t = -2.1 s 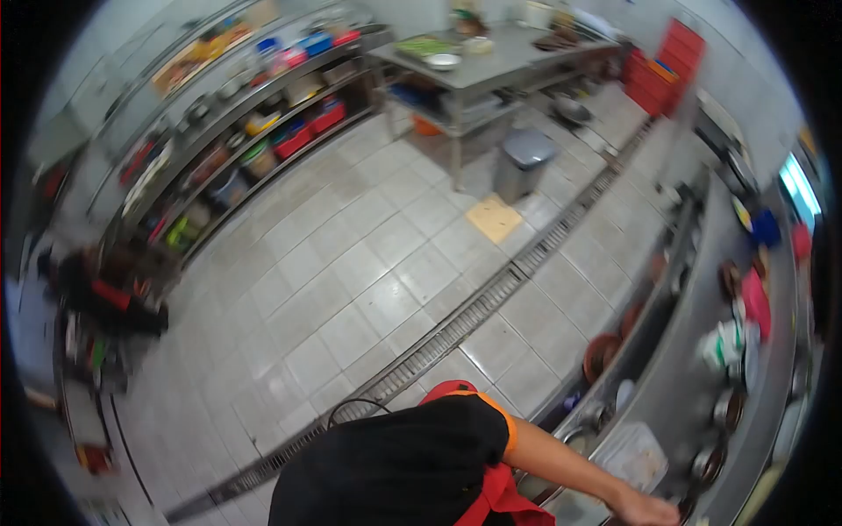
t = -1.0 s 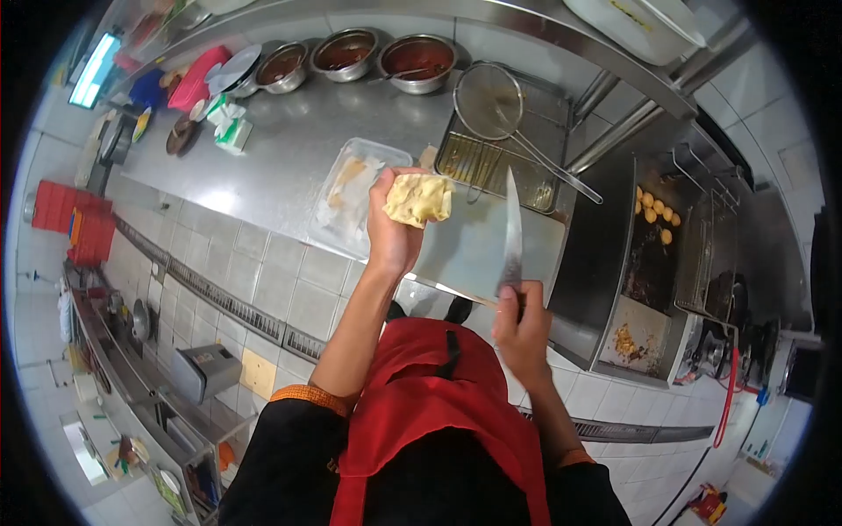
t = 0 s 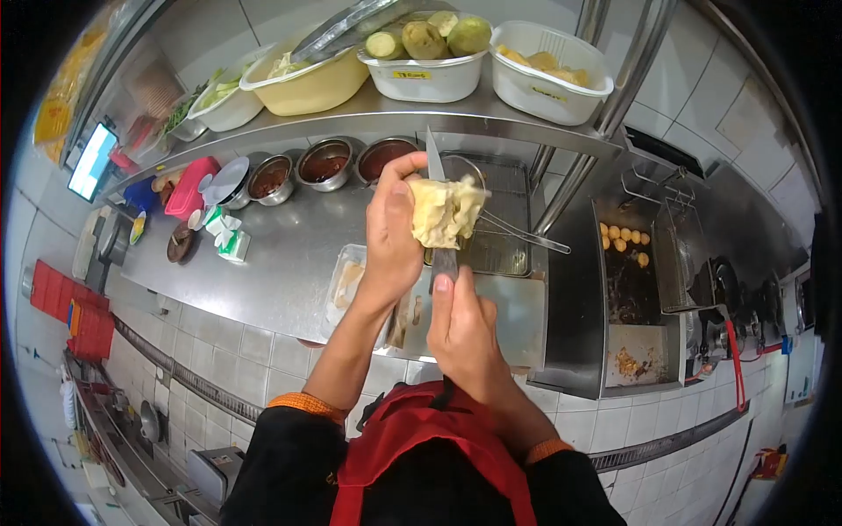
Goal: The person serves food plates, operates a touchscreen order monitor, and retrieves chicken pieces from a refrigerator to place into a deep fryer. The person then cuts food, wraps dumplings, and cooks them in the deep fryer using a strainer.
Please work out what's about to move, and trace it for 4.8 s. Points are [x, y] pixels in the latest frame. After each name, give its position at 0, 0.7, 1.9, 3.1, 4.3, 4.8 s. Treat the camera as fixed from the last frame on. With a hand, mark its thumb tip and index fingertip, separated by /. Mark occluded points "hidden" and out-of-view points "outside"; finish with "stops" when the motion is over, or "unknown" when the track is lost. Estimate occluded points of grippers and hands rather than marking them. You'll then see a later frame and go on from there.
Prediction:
pale yellow lump of raw food: [443, 213] [484, 181] [206, 281] [280, 247] [315, 342] [322, 345]
black-handled kitchen knife: [442, 243] [488, 219] [240, 301] [322, 290] [504, 309] hidden
translucent plastic lid: [350, 279] [350, 279] [350, 279] [350, 279] [350, 279] [360, 298]
left hand: [395, 176]/[424, 162] [482, 220]/[455, 172] [160, 299]/[198, 253] [219, 250]/[276, 233] [319, 340]/[313, 331] [320, 347]/[322, 335]
right hand: [437, 286]/[445, 291] [483, 245]/[477, 255] [280, 338]/[301, 336] [327, 322]/[338, 317] [501, 332]/[507, 321] [390, 253]/[404, 245]

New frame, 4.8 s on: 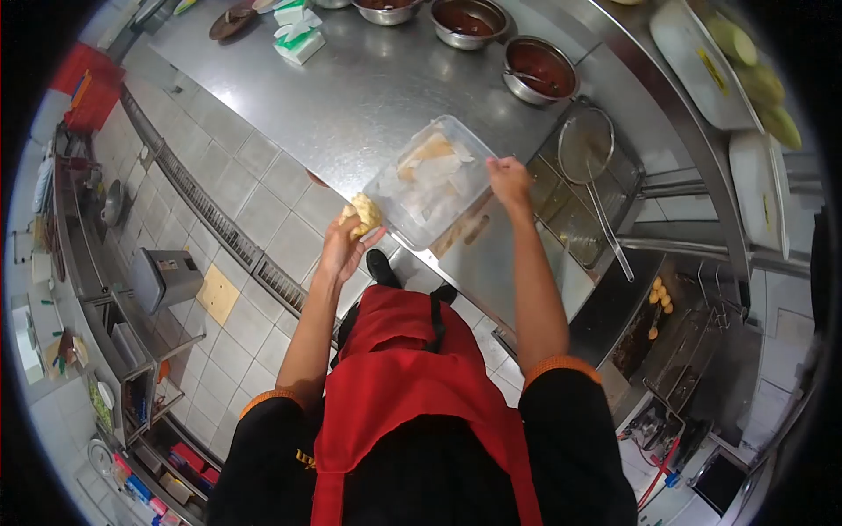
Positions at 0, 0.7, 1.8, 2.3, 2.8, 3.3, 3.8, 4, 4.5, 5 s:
pale yellow lump of raw food: [362, 214] [326, 150] [391, 126] [515, 168] [546, 183] [555, 211] [526, 207] [487, 225] [320, 400] [355, 417]
translucent plastic lid: [428, 180] [361, 142] stops
yellow wrapper strip: hidden [432, 153] [464, 158] [566, 177] [607, 191] [583, 184] [575, 215] [506, 198] [358, 390] [387, 418]
yellow wrapper strip: hidden hidden hidden hidden hidden hidden hidden hidden [315, 342] [535, 273]
left hand: [359, 216]/[366, 201] [323, 151]/[329, 140] [378, 116]/[405, 105] [505, 151]/[536, 150] [532, 159]/[574, 155] [553, 210]/[571, 192] [516, 193]/[541, 190] [479, 229]/[492, 204] [316, 408]/[308, 385] [345, 427]/[349, 401]
right hand: [494, 158]/[509, 158] [449, 107]/[452, 108] [493, 123]/[483, 124] [579, 203]/[591, 192] [606, 242]/[623, 226] [592, 227]/[601, 215] [588, 228]/[590, 220] [508, 227]/[519, 204] [342, 336]/[330, 313] [531, 284]/[537, 270]

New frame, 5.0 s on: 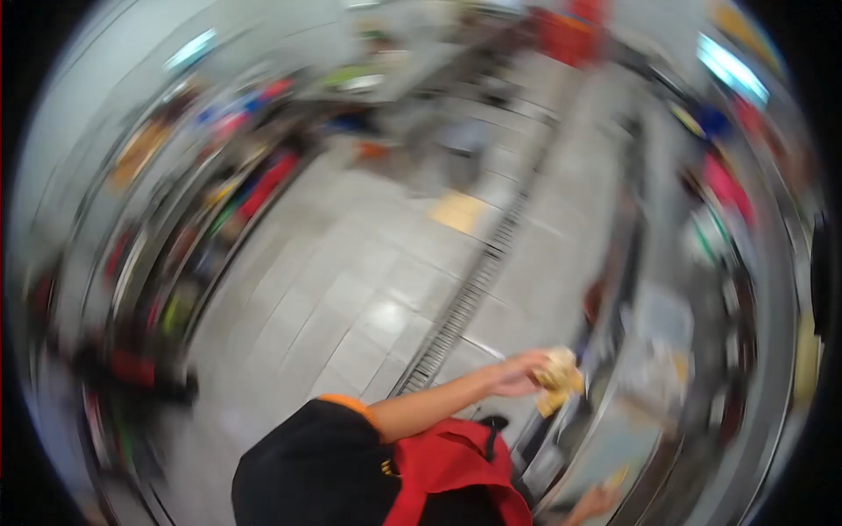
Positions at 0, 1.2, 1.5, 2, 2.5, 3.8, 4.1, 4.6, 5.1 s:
pale yellow lump of raw food: [558, 370] outside outside outside [540, 467] [520, 394] [502, 385] [565, 425] [642, 451]
yellow wrapper strip: [553, 398] outside outside [542, 511] [541, 435] [509, 366] [489, 361] [566, 406] [652, 436]
yellow wrapper strip: [616, 479] [608, 482] [608, 482] [608, 482] [608, 482] [608, 482] [608, 482] [613, 478] [634, 475]
left hand: [550, 362]/[570, 362] outside outside [539, 510]/[550, 513] [537, 457]/[544, 456] [507, 399]/[517, 379] [497, 391]/[511, 379] [567, 429]/[573, 426] [646, 453]/[652, 454]
right hand: [607, 480]/[617, 480] outside outside outside [542, 477]/[542, 478] [529, 396]/[533, 388] [510, 399]/[515, 390] [598, 487]/[603, 483] [649, 484]/[653, 480]

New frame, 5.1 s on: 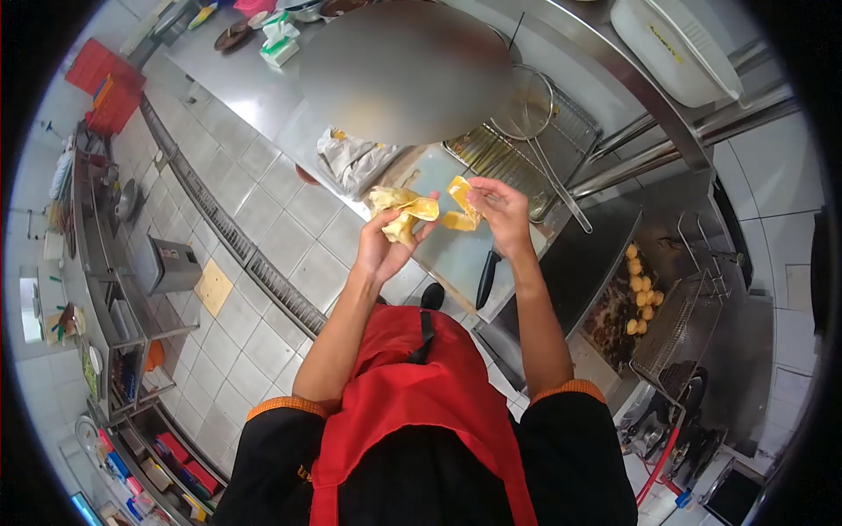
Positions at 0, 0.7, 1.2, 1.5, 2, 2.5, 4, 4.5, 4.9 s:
pale yellow lump of raw food: [397, 214] [384, 166] [373, 154] [383, 180] [324, 143] [271, 117] [494, 257] [515, 308] [521, 317]
yellow wrapper strip: [380, 197] [348, 139] [335, 128] [338, 164] [292, 154] [261, 110] [458, 242] [515, 276] [516, 287]
yellow wrapper strip: [462, 204] [457, 163] [442, 147] [402, 137] [351, 126] [346, 111] [522, 267] [534, 302] [547, 304]
left hand: [398, 211]/[416, 193] [362, 176]/[402, 127] [358, 167]/[389, 118] [375, 183]/[383, 148] [327, 148]/[321, 126] [265, 112]/[278, 104] [488, 267]/[498, 240] [511, 294]/[523, 278] [516, 310]/[523, 296]
right hand: [468, 197]/[468, 186] [471, 164]/[479, 148] [450, 143]/[449, 132] [415, 135]/[413, 128] [349, 126]/[348, 117] [391, 109]/[409, 106] [515, 257]/[565, 276] [510, 316]/[550, 325] [522, 329]/[534, 335]

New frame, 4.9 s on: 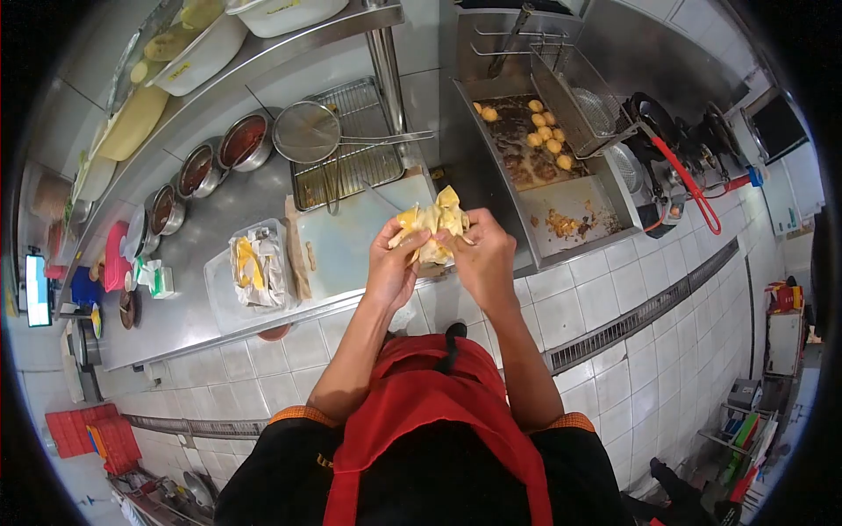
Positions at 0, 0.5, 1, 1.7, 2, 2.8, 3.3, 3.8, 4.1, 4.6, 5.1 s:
pale yellow lump of raw food: [432, 230] [451, 231] [472, 230] [432, 281] [395, 334] [480, 179] [531, 128] [532, 129] [531, 145] [527, 128] [535, 128]
yellow wrapper strip: [403, 221] [422, 220] hidden hidden hidden hidden hidden hidden hidden hidden hidden
yellow wrapper strip: [449, 204] [468, 210] hidden hidden hidden hidden hidden hidden hidden hidden hidden
round wire mesh strainer: [307, 131] [307, 131] [307, 131] [307, 131] [305, 128] [535, 135] [537, 141] [540, 140] [531, 143] [520, 133] [531, 135]
left hand: [423, 231]/[416, 219] [441, 232]/[433, 222] [463, 237]/[466, 220] [431, 288]/[427, 271] [393, 337]/[388, 329] [471, 184]/[471, 170] [530, 123]/[523, 114] [529, 122]/[523, 112] [527, 131]/[527, 114] [521, 140]/[516, 139] [547, 175]/[561, 182]
right hand: [440, 235]/[455, 228] [458, 235]/[466, 239] [495, 238]/[507, 237] [424, 149]/[424, 134] [387, 156]/[389, 155] [571, 225]/[568, 233] [570, 199]/[566, 206] [572, 206]/[570, 208] [568, 207]/[566, 210] [551, 187]/[552, 192] [555, 181]/[556, 184]

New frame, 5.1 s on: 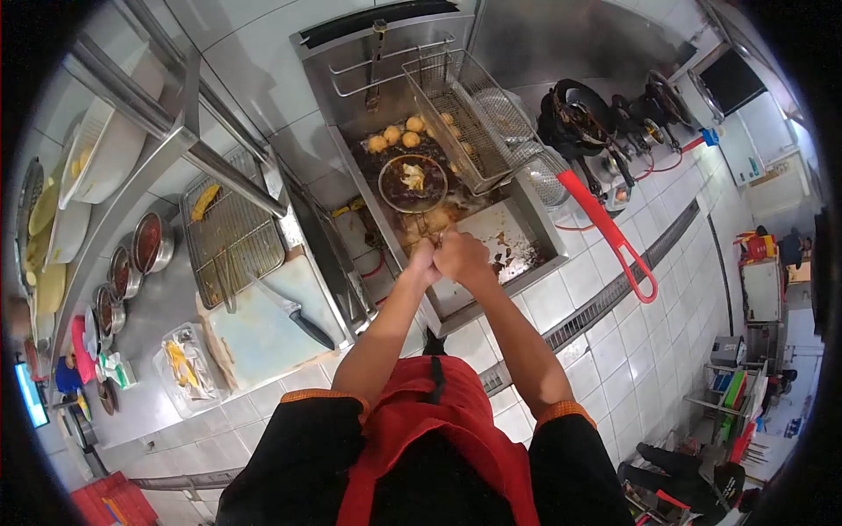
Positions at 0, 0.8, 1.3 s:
round wire mesh strainer: [412, 183] [377, 174] [385, 172]
greasy metal tongs: [375, 63] [368, 69] [410, 168]
right hand: [439, 243]/[444, 241] [374, 47]/[377, 42] [436, 186]/[443, 172]

